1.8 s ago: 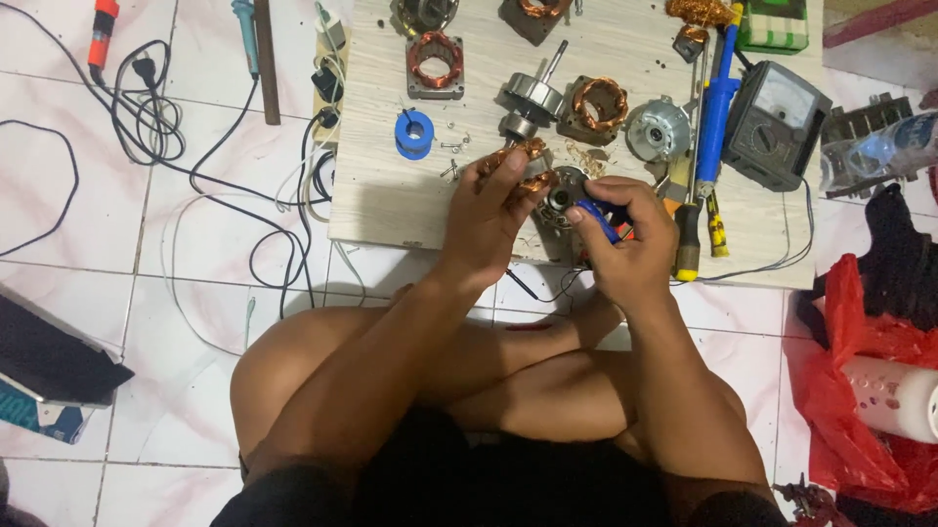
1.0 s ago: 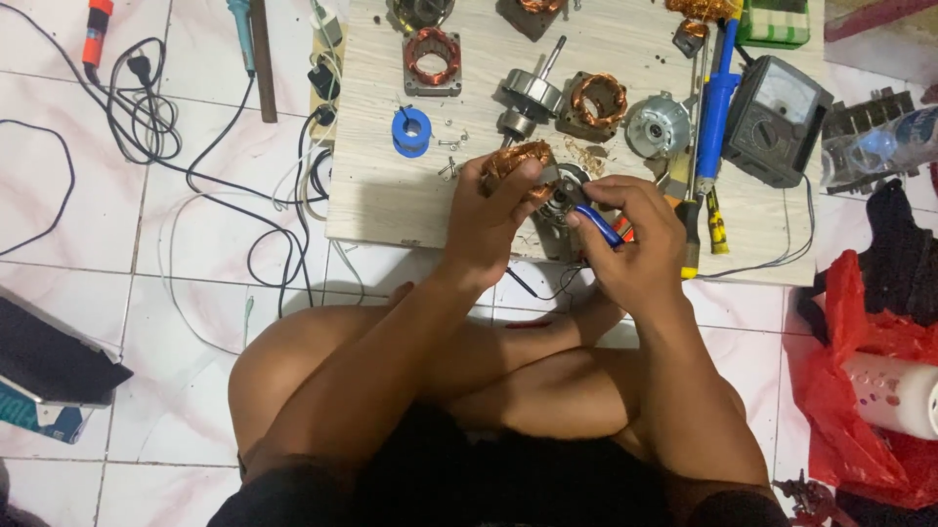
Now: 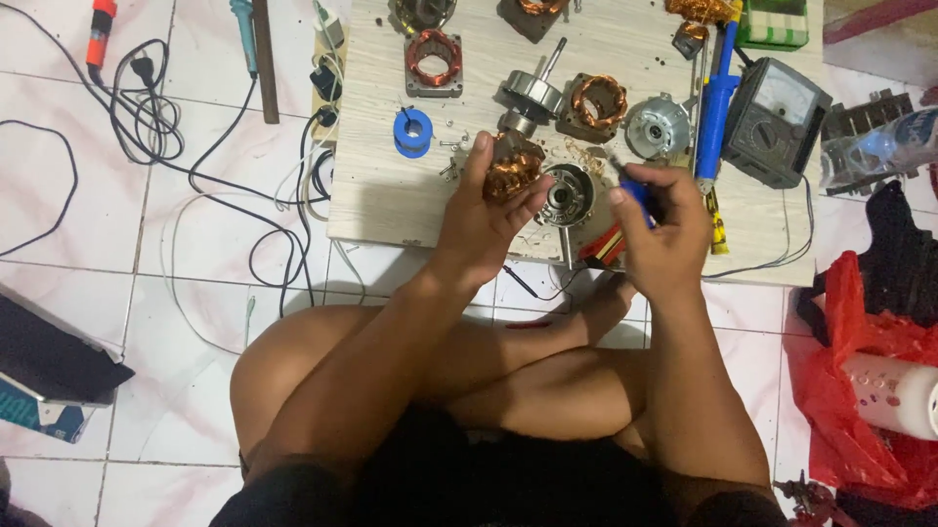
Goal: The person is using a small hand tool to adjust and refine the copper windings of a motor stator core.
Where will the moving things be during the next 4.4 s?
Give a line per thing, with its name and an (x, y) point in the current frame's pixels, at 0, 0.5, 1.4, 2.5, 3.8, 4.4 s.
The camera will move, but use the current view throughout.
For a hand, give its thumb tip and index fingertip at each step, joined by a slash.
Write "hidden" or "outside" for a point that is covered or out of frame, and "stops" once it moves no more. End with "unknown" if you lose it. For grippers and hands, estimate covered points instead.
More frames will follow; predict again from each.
square stator core with copper windings: (513, 165) (525, 176) (540, 185) (532, 179) (541, 189) (541, 195)
blue-handled cutting pliers: (633, 189) (593, 213) (627, 194) (625, 197) (605, 226) (624, 204)
left hand: (479, 136)/(517, 154) (492, 142)/(530, 161) (528, 153)/(539, 168) (501, 141)/(540, 147) (533, 176)/(547, 153) (544, 174)/(558, 157)
right hand: (615, 193)/(633, 172) (568, 211)/(587, 180) (571, 206)/(607, 173) (600, 203)/(622, 172) (581, 235)/(586, 205) (604, 218)/(620, 184)

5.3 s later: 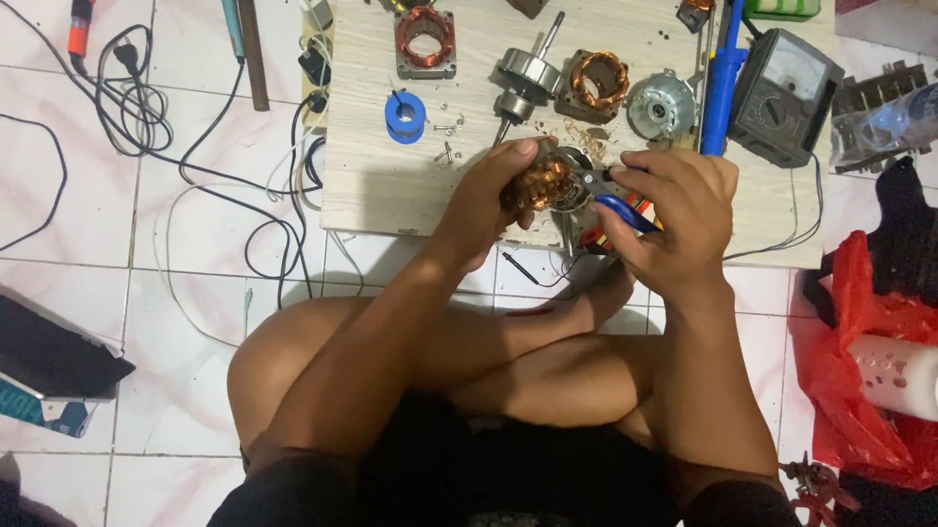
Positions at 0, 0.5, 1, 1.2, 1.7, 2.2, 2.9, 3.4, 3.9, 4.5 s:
square stator core with copper windings: (536, 181) (538, 181) (543, 190) (544, 189) (542, 179) (537, 163) (537, 172) stops
blue-handled cutting pliers: (616, 201) (612, 197) (608, 198) (611, 194) (635, 184) (608, 204) (609, 200) (610, 207) stops
left hand: (530, 140)/(556, 145) (528, 137)/(546, 158) (540, 153)/(552, 168) (533, 151)/(548, 165) (536, 150)/(547, 136) (537, 151)/(541, 122) (536, 152)/(542, 130) (547, 161)/(546, 131) (553, 162)/(550, 133) (546, 155)/(548, 134)
right hand: (590, 202)/(610, 173) (586, 197)/(604, 172) (584, 198)/(597, 176) (591, 193)/(606, 172) (618, 187)/(640, 162) (586, 204)/(610, 176) (589, 196)/(606, 181) (587, 209)/(606, 185) stops

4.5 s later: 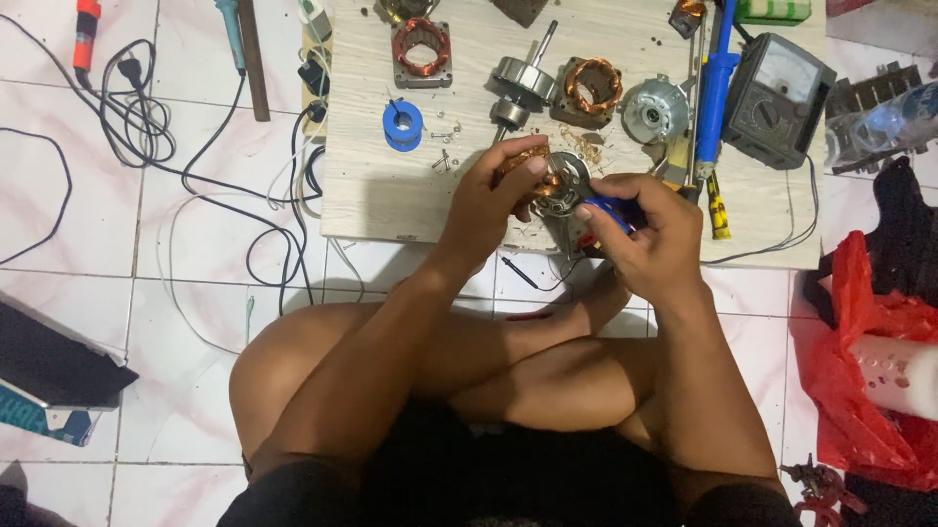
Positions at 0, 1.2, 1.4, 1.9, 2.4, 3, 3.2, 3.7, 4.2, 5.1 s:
square stator core with copper windings: (529, 174) (522, 170) (524, 165) (533, 153) (529, 162) (528, 168) (529, 168) (530, 176) (534, 176) (526, 157)
blue-handled cutting pliers: (607, 209) (634, 179) (614, 191) (602, 187) (597, 204) (597, 204) (597, 205) (595, 207) (598, 208) (598, 218)
left hand: (542, 158)/(544, 138) (504, 132)/(530, 127) (492, 123)/(533, 135) (510, 141)/(521, 117) (502, 137)/(504, 142) (500, 134)/(515, 145) (493, 129)/(522, 150) (493, 130)/(535, 165) (502, 136)/(517, 158) (523, 154)/(515, 112)
right hand: (580, 210)/(597, 190) (610, 188)/(629, 162) (589, 200)/(609, 167) (584, 202)/(605, 164) (571, 207)/(594, 177) (573, 205)/(594, 177) (571, 205)/(591, 179) (571, 207)/(591, 181) (573, 207)/(594, 178) (574, 219)/(591, 192)

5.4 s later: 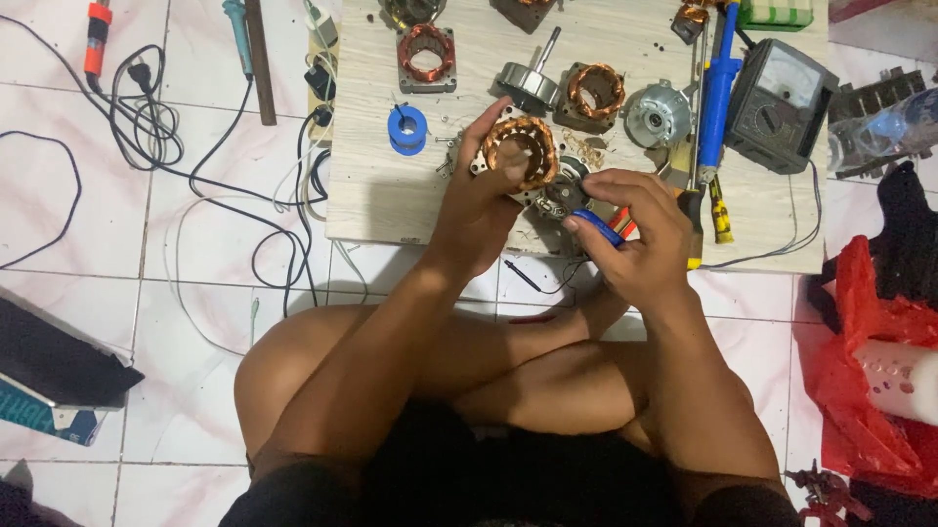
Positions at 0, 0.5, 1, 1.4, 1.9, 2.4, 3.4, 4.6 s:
square stator core with copper windings: (519, 152) (531, 150) (527, 150) (534, 161) (530, 146) (531, 155) (549, 167) (549, 160)
blue-handled cutting pliers: (594, 218) (604, 198) (594, 219) (591, 215) (606, 209) (606, 207) (595, 217) (607, 207)
left hand: (523, 168)/(510, 100) (533, 193)/(517, 99) (538, 205)/(504, 106) (544, 212)/(520, 128) (537, 180)/(502, 115) (533, 172)/(508, 125) (541, 186)/(538, 109) (545, 188)/(538, 108)
right hand: (568, 217)/(587, 190) (585, 209)/(609, 179) (569, 225)/(594, 193) (571, 222)/(595, 193) (583, 210)/(608, 181) (582, 206)/(609, 179) (570, 217)/(591, 188) (585, 207)/(602, 186)

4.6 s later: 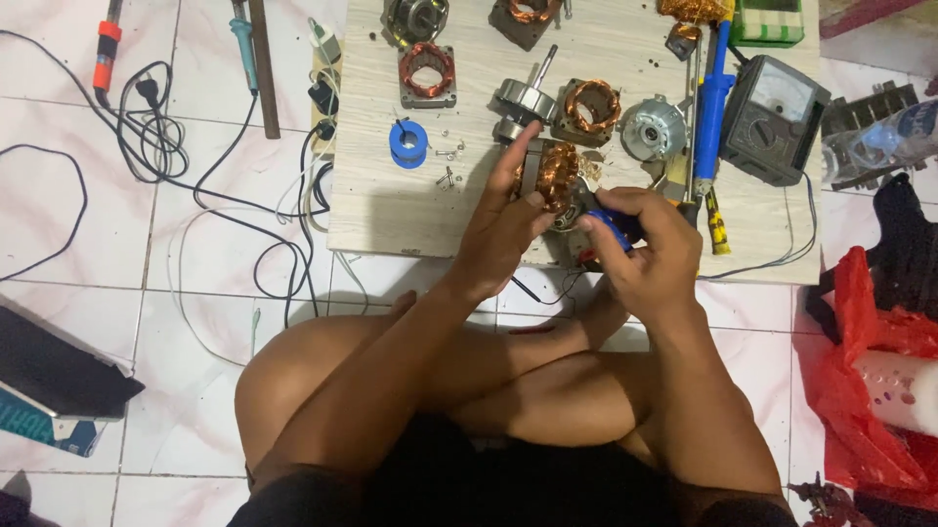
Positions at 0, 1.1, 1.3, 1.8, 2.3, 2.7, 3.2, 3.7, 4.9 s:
square stator core with copper windings: (548, 174) (545, 170) (542, 164) (531, 160) (526, 162) (552, 178) (538, 175) stops
blue-handled cutting pliers: (605, 220) (597, 220) (591, 211) (607, 199) (612, 215) (605, 225) stops
left hand: (545, 201)/(538, 124) (541, 206)/(541, 132) (542, 199)/(533, 124) (529, 191)/(517, 116) (532, 183)/(517, 119) (559, 210)/(557, 150) (549, 204)/(542, 144) stops
right hand: (583, 220)/(600, 199) (578, 225)/(592, 196) (580, 223)/(584, 203) (610, 206)/(611, 198) (594, 222)/(608, 189) (581, 223)/(598, 193) (590, 226)/(605, 197) stops

